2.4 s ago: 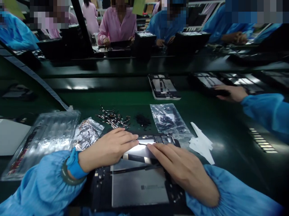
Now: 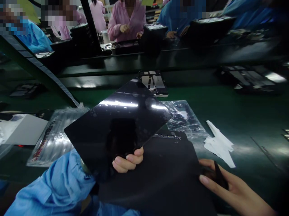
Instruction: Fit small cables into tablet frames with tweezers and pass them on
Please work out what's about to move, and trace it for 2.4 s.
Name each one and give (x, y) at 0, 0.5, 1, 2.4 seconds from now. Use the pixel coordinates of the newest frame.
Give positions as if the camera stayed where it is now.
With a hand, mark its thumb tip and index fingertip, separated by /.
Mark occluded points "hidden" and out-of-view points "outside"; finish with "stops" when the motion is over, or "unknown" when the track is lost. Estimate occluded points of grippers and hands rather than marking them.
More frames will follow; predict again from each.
black tweezers: (219, 175) (220, 175) (223, 175) (231, 187)
black foam pad: (160, 177) (160, 178) (161, 177) (166, 174)
left hand: (137, 147)/(138, 154) (140, 152)/(137, 155) (141, 153)/(134, 157) (144, 156)/(132, 158)
right hand: (196, 172)/(193, 165) (195, 170)/(194, 166) (196, 170)/(194, 165) (205, 181)/(192, 155)

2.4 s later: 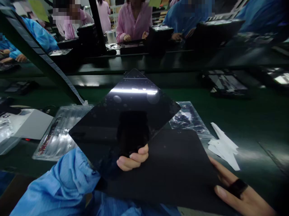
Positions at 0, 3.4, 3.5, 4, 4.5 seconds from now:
black tweezers: (237, 188) (218, 140) (219, 141) (239, 146) (182, 135)
black tablet frame with screen: (125, 122) (137, 81) stops
left hand: (150, 152)/(138, 154) (107, 109)/(114, 104) (113, 110)/(121, 104) (151, 130)/(154, 131) (160, 142)/(159, 152)
right hand: (210, 180)/(196, 155) (203, 134)/(200, 133) (203, 134)/(200, 133) (216, 140)/(206, 140) (172, 131)/(169, 136)

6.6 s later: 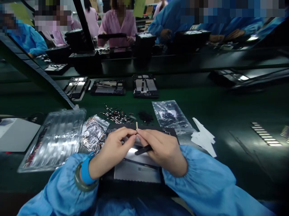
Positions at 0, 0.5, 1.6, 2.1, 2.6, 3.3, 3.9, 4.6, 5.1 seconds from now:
black tweezers: (144, 150) (154, 145) (179, 128) (148, 142) (140, 146) hidden hidden (187, 153) (195, 155)
small black flex cable: (137, 127) (138, 131) (156, 126) hidden hidden (141, 133) (144, 135) (145, 135) (141, 130)
left hand: (135, 136)/(139, 136) (139, 138)/(139, 140) (41, 159)/(38, 159) unknown
right hand: (142, 137)/(134, 134) (144, 136)/(140, 133) (159, 128)/(160, 131) (150, 135)/(144, 132) (145, 140)/(140, 134) (150, 140)/(143, 136) (159, 141)/(150, 136) (180, 147)/(179, 144) (177, 153)/(174, 152)

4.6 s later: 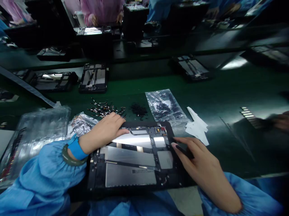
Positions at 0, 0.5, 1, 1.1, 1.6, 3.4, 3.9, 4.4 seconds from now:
black tweezers: (183, 150) (191, 150) (187, 149) (187, 149) (186, 148) (186, 153) (187, 151) hidden
black tablet frame with screen: (133, 158) (134, 156) (135, 153) (131, 155) (132, 154) (107, 120) (120, 139) (134, 159)
black foam pad: hidden (137, 157) hidden hidden hidden (140, 161) (149, 174) hidden
small black flex cable: (138, 133) (133, 129) (126, 125) (126, 128) (126, 128) hidden hidden (132, 133)
right hand: (177, 144)/(174, 140) (172, 150)/(169, 147) (170, 149)/(168, 148) (169, 150)/(166, 147) (170, 150)/(165, 147) (168, 157)/(163, 152) (170, 152)/(164, 150) unknown

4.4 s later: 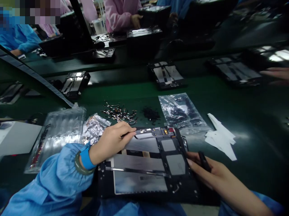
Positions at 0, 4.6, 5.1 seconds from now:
black tweezers: hidden (221, 135) (198, 143)
black tablet frame with screen: (145, 163) (72, 82) (72, 82)
black tablet frame with screen: hidden (140, 160) (148, 167)
left hand: (134, 133)/(137, 132) (113, 154)/(106, 134) (160, 164)/(157, 146)

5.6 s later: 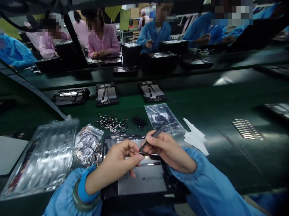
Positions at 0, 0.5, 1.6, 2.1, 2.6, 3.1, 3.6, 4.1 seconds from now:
black tweezers: (152, 138) (154, 131) (195, 136) (190, 132) (186, 132) (196, 134) (167, 139) (167, 128)
black tablet frame with screen: (106, 94) (106, 94) hidden (117, 133) (133, 165) (140, 167) stops
left hand: (146, 157)/(139, 153) (110, 132)/(109, 125) unknown
right hand: (145, 137)/(147, 140) (141, 132)/(143, 134) (182, 133)/(183, 132) (178, 128)/(177, 128) (176, 130)/(174, 129) (184, 135)/(181, 135) (166, 141)/(163, 138) (158, 130)/(159, 131)

